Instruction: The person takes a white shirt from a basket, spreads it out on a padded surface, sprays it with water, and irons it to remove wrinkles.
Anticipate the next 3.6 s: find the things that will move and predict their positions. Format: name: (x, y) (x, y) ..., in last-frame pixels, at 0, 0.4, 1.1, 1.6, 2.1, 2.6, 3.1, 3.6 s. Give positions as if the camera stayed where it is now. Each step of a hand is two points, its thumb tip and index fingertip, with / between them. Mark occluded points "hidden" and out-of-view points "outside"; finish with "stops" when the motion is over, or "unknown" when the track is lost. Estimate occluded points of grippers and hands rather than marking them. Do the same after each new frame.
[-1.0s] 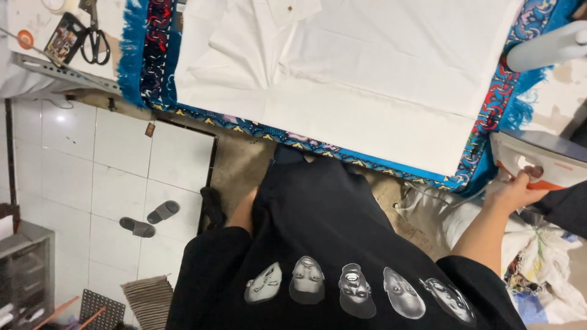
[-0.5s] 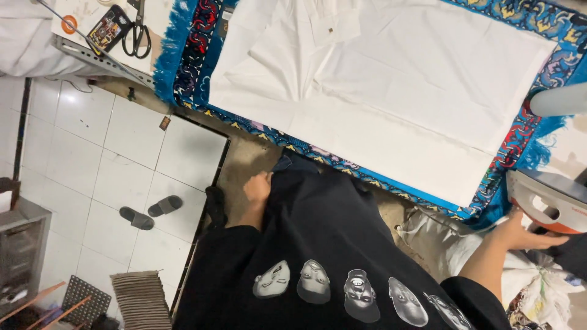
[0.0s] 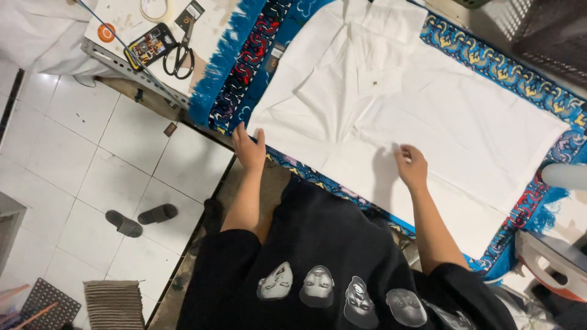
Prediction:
left hand: (260, 131)/(246, 123) (265, 123)/(252, 119) (260, 122)/(251, 121) (258, 123)/(252, 122) (258, 126)/(249, 122) (279, 135)/(267, 116) (360, 162)/(365, 136) (354, 160)/(359, 138)
right hand: (399, 150)/(408, 145) (384, 80)/(405, 81) (477, 173)/(479, 172) (497, 191)/(496, 203) (463, 205)/(467, 208) (441, 196)/(463, 192) (414, 192)/(429, 175) (413, 197)/(436, 180)

